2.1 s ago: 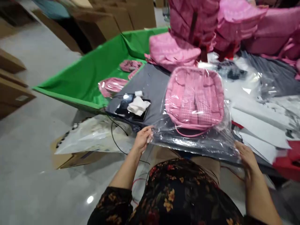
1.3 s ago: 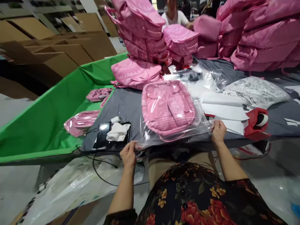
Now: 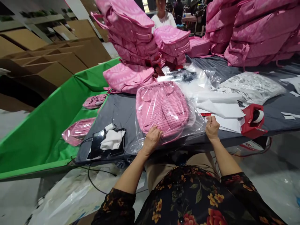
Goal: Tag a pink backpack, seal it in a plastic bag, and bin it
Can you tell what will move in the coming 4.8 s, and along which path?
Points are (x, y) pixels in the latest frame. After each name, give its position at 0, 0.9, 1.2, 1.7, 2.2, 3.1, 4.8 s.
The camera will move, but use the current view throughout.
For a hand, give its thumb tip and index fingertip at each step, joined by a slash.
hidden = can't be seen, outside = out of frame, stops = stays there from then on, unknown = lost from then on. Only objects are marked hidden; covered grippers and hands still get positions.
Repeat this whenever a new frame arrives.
left hand: (162, 131)/(161, 136) (164, 129)/(159, 136) (164, 129)/(160, 135) (164, 129)/(160, 135) (164, 127)/(160, 134) (153, 135)/(151, 135) (154, 133)/(154, 134)
right hand: (208, 116)/(206, 119) (259, 122)/(262, 128) (266, 127)/(267, 132) (199, 129)/(202, 132) (175, 121)/(176, 121) (173, 123)/(179, 119) unknown

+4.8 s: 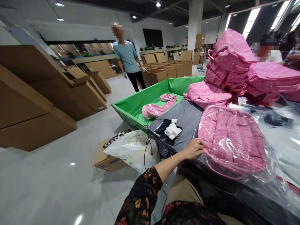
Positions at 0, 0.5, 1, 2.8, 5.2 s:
pink backpack in clear plastic bag: (232, 139) (224, 133) (223, 133) (220, 133) (163, 103)
left hand: (204, 152)/(202, 153) (203, 151)/(202, 154) (204, 151)/(202, 154) (226, 149)/(229, 142) (196, 154)/(199, 150)

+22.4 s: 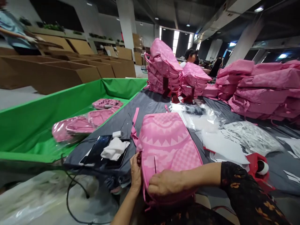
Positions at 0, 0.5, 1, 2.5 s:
pink shark-mouth patterned backpack: (168, 150) (167, 156) (165, 145) (168, 136)
left hand: (141, 161)/(139, 154) (138, 164)/(140, 168) unknown
right hand: (150, 202)/(151, 198) (139, 157)/(136, 154) (133, 142)/(135, 139) (194, 166)/(192, 159)

